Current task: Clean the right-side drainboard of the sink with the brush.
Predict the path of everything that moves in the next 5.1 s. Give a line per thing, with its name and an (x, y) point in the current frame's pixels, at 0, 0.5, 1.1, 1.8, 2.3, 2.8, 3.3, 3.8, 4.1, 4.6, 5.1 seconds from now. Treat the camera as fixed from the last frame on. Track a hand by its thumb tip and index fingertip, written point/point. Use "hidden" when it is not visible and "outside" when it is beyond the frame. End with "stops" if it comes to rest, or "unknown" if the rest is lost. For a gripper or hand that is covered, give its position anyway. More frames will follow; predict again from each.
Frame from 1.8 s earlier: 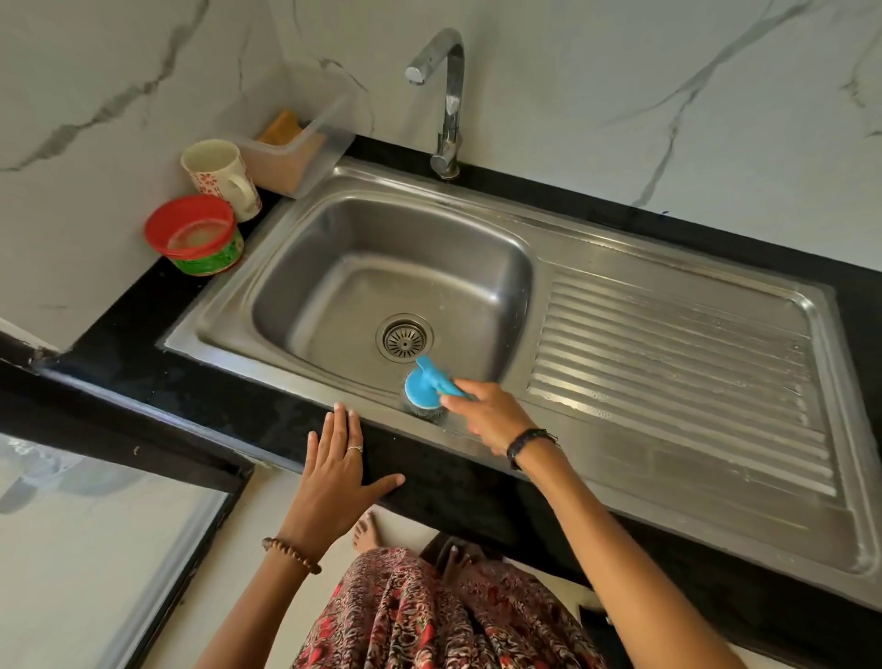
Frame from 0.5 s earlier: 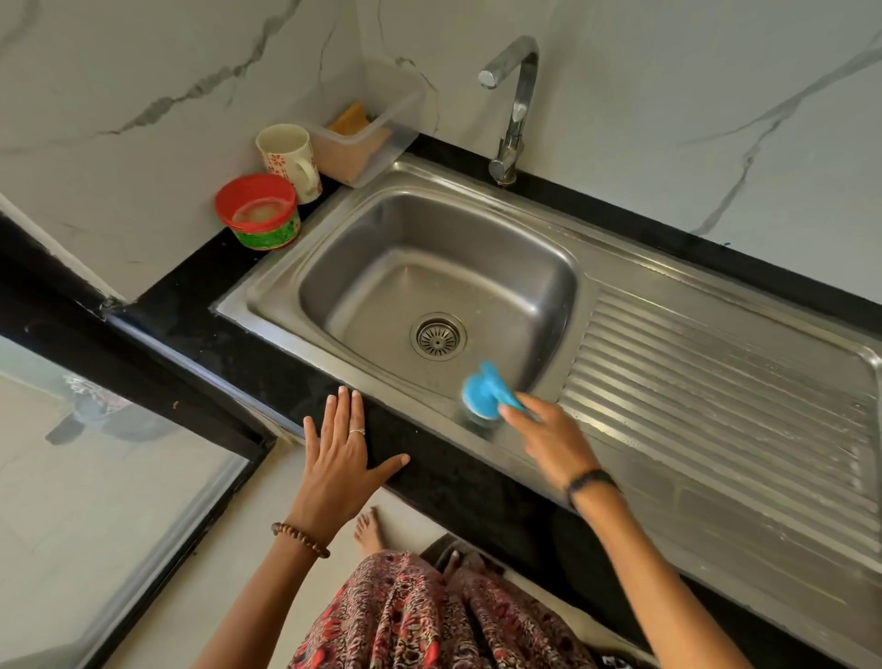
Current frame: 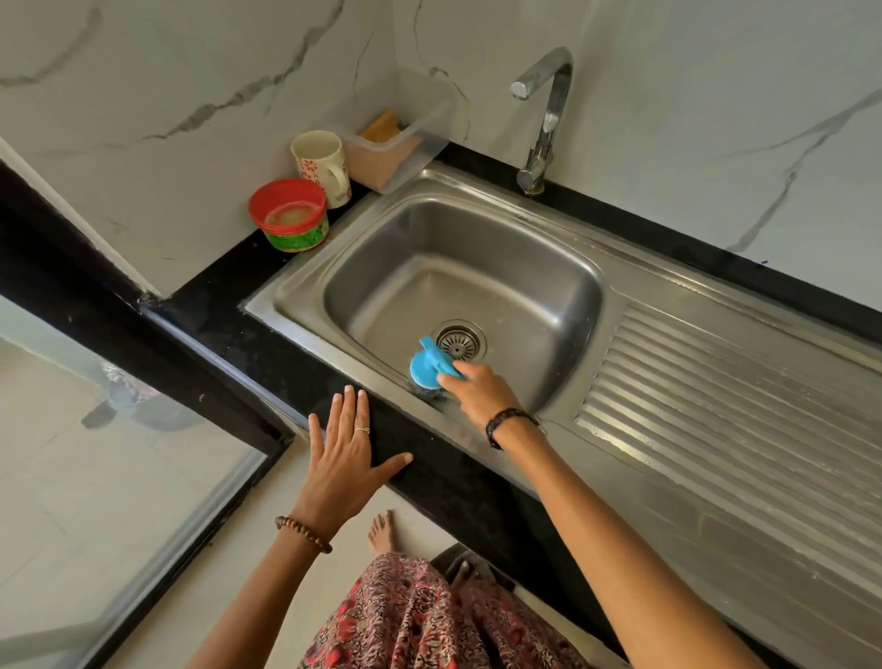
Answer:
blue scrub brush: (433, 366) (377, 340) (412, 377) (343, 338) (375, 341) (367, 334) (332, 315) (249, 281) (279, 299) (277, 191) (280, 167)
left hand: (407, 441)/(355, 383) (395, 427)/(327, 374) (363, 419)/(308, 365) (352, 410)/(297, 360) (325, 382)/(269, 335) (294, 353)/(245, 309) (274, 343)/(232, 298) (249, 336)/(225, 297) (248, 334)/(226, 295) (274, 256)/(243, 199) (266, 267)/(239, 210)
right hand: (450, 380)/(454, 391) (385, 352)/(390, 354) (421, 384)/(417, 387) (360, 346)/(365, 353) (377, 349)/(381, 346) (366, 339)/(364, 340) (341, 326)/(339, 330) (260, 289)/(271, 293) (283, 304)/(291, 310) (280, 191)/(285, 198) (291, 181)/(284, 181)

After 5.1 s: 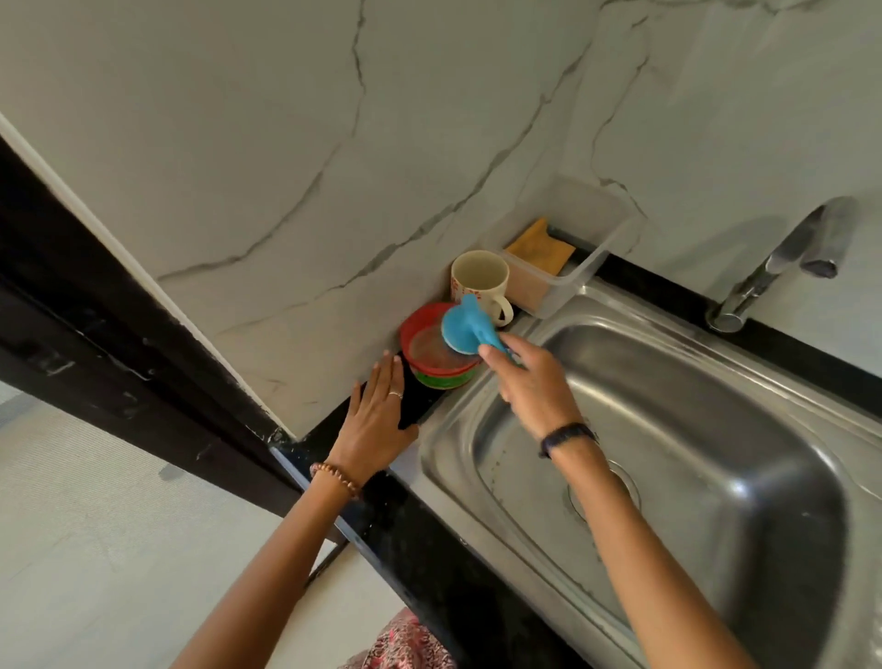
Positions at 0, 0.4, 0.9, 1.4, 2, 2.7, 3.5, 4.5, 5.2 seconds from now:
blue scrub brush: (470, 327) (453, 443) (493, 398) (545, 347) (551, 363) (452, 331) (576, 330) (665, 337) (657, 332)
left hand: (418, 417)/(395, 349) (433, 509)/(390, 434) (434, 504)/(392, 434) (459, 457)/(442, 401) (443, 415)/(436, 379) (422, 404)/(421, 343) (503, 421)/(502, 374) (518, 409)/(517, 358) (515, 412)/(523, 360)
right hand: (482, 344)/(473, 342) (460, 461)/(463, 451) (497, 414)/(490, 423) (543, 357)/(538, 380) (556, 363)/(562, 392) (454, 324)/(467, 347) (580, 337)/(574, 348) (665, 347)/(666, 360) (652, 338)/(644, 349)

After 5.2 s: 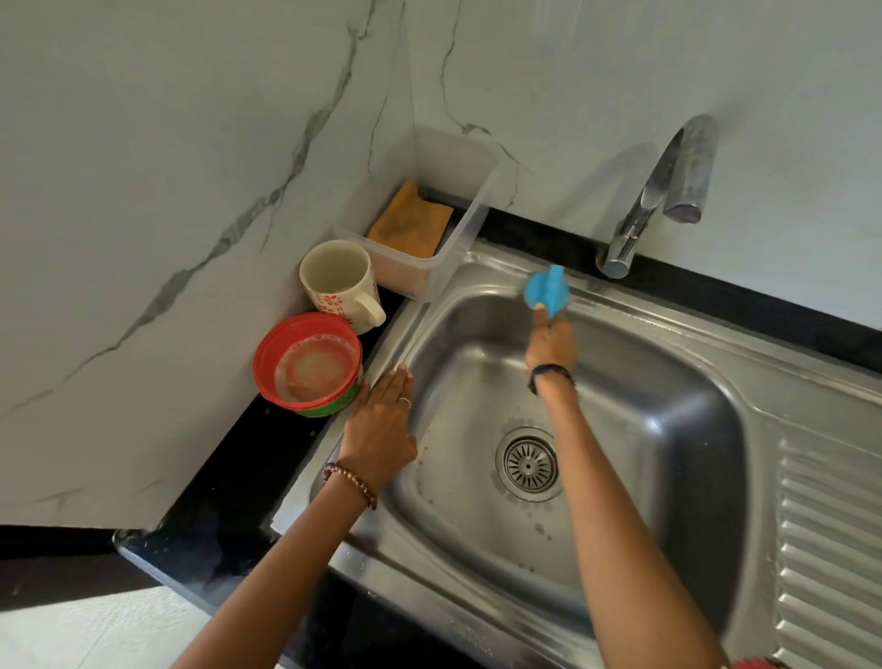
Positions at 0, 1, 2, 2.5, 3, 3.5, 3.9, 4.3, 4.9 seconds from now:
blue scrub brush: (549, 292) (401, 399) (601, 611) (707, 615) (781, 597) (749, 470) (768, 454) (653, 326) (469, 323)
left hand: (415, 417)/(412, 356) (360, 578)/(327, 471) (501, 628)/(454, 587) (610, 663)/(585, 612) (656, 663)/(629, 621) (693, 660)/(670, 641) (655, 606)/(621, 592) (479, 492)/(466, 466) (371, 515)/(357, 466)
right hand: (543, 301)/(540, 312) (394, 416)/(400, 456) outside (765, 668)/(763, 651) (826, 658)/(815, 640) (800, 504)/(790, 507) (821, 481)/(803, 482) (678, 342)/(670, 357) (488, 350)/(480, 374)

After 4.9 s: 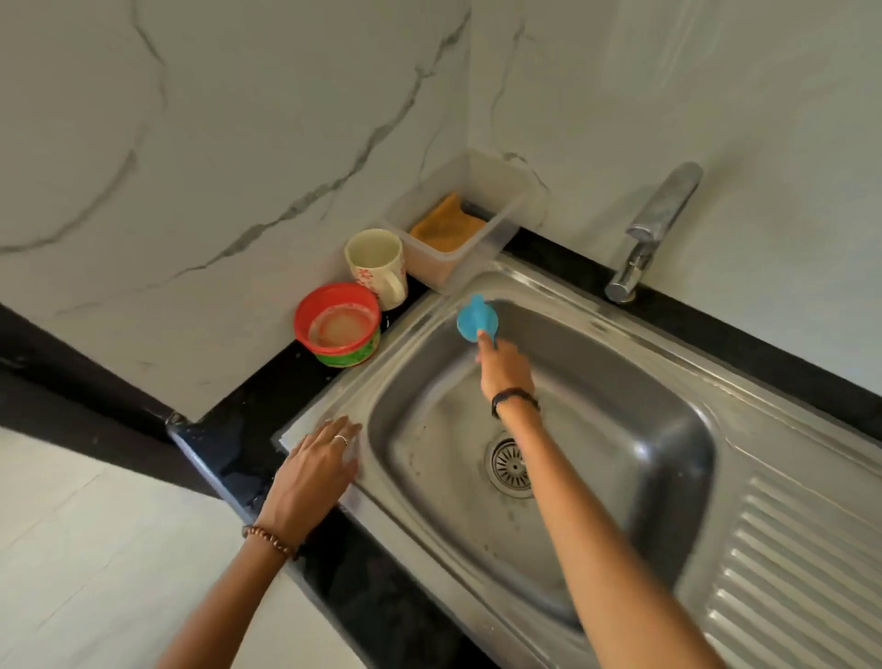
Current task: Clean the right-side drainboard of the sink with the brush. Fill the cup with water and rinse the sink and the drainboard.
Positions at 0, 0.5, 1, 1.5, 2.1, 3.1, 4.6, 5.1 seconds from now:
blue scrub brush: (478, 320) (286, 395) (266, 384) stops
white mug with red flower pattern: (376, 266) (376, 266) (376, 266) (376, 266) (482, 341) (590, 348) (581, 366) (586, 370)
left hand: (356, 450)/(355, 410) (224, 491)/(202, 447) (187, 458)/(204, 439) (337, 335)/(350, 334) (452, 264)/(472, 257) (613, 275)/(604, 279) (603, 277)/(596, 288) (643, 271)/(603, 275)
right hand: (481, 336)/(475, 360) (256, 453)/(263, 437) (254, 414)/(264, 421) (383, 268)/(413, 270) (489, 354)/(498, 353) (595, 369)/(595, 370) (591, 381)/(586, 391) (597, 377)/(593, 395)

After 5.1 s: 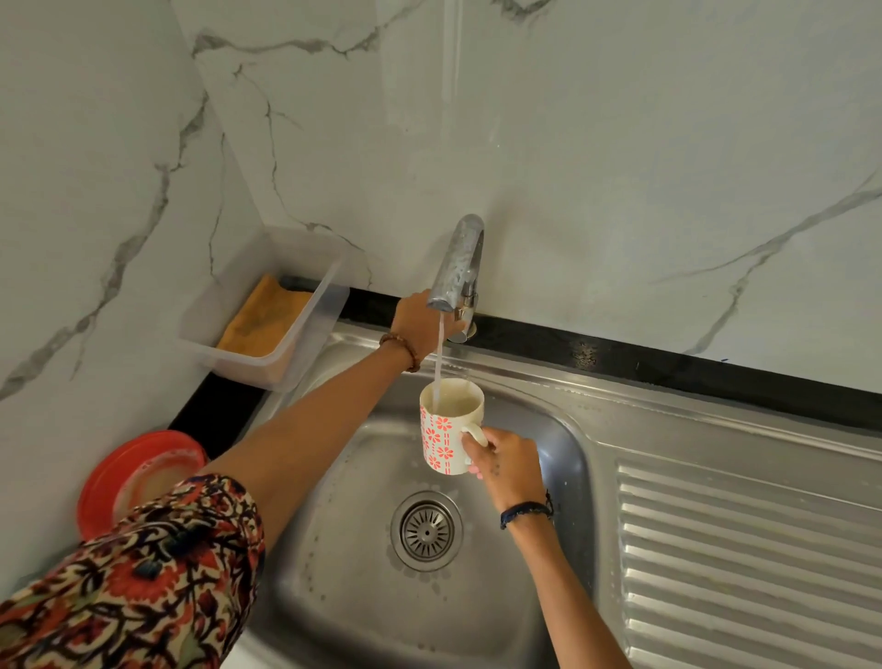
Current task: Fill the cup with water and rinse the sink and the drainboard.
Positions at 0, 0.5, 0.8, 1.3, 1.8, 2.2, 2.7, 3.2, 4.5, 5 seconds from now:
white mug with red flower pattern: (452, 426) (407, 438) (370, 383) (401, 396) (475, 409) (569, 434) (469, 423) (437, 409) (441, 402) (533, 437)
left hand: (471, 313)/(441, 321) (356, 427)/(337, 387) (359, 421)/(335, 379) (390, 411)/(366, 355) (429, 402)/(409, 349) (499, 423)/(523, 390) (468, 319)/(447, 316) (446, 327)/(442, 334) (453, 318)/(436, 335) (472, 356)/(466, 367)
right hand: (463, 433)/(467, 448) (398, 407)/(415, 400) (366, 355)/(385, 352) (406, 361)/(424, 367) (474, 371)/(493, 378) (568, 381)/(579, 395) (483, 400)/(499, 401) (450, 411)/(457, 435) (453, 401)/(465, 414) (549, 406)/(559, 419)

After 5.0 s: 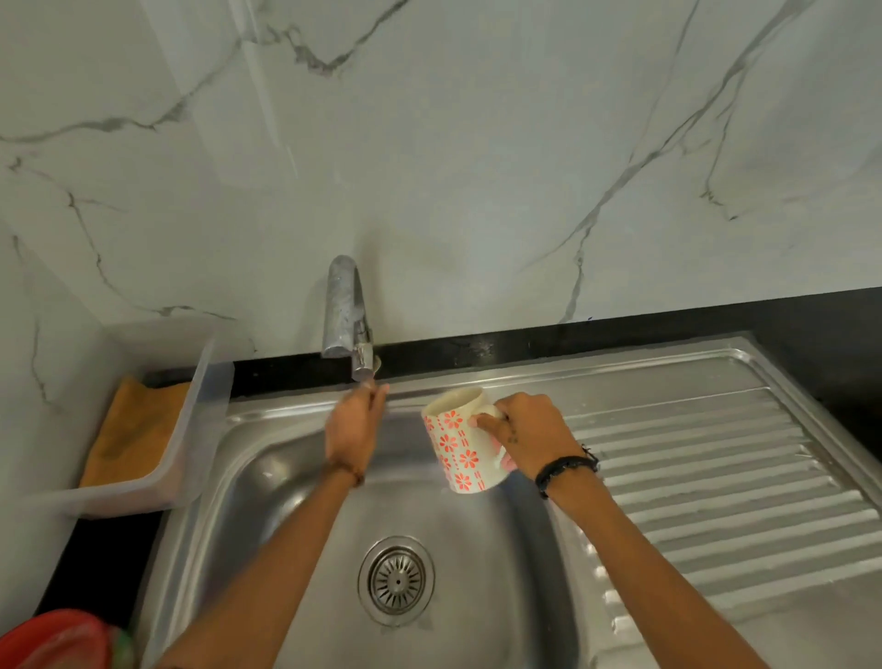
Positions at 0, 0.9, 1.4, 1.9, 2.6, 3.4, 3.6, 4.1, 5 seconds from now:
white mug with red flower pattern: (467, 440) (670, 365) (769, 353) (799, 394) (428, 450) (367, 428) (365, 431) (371, 435) (433, 426)
left hand: (387, 386)/(384, 398) (613, 378)/(560, 354) (717, 374)/(672, 343) (682, 392)/(686, 375) (370, 350)/(349, 354) (348, 366)/(345, 380) (349, 367)/(345, 382) (348, 367)/(338, 386) (370, 363)/(360, 379)
right hand: (471, 407)/(484, 415) (649, 335)/(653, 329) (744, 319)/(747, 314) (777, 368)/(787, 376) (422, 443)/(435, 433) (372, 428)/(382, 440) (369, 431)/(378, 445) (376, 433)/(387, 442) (435, 412)/(442, 418)

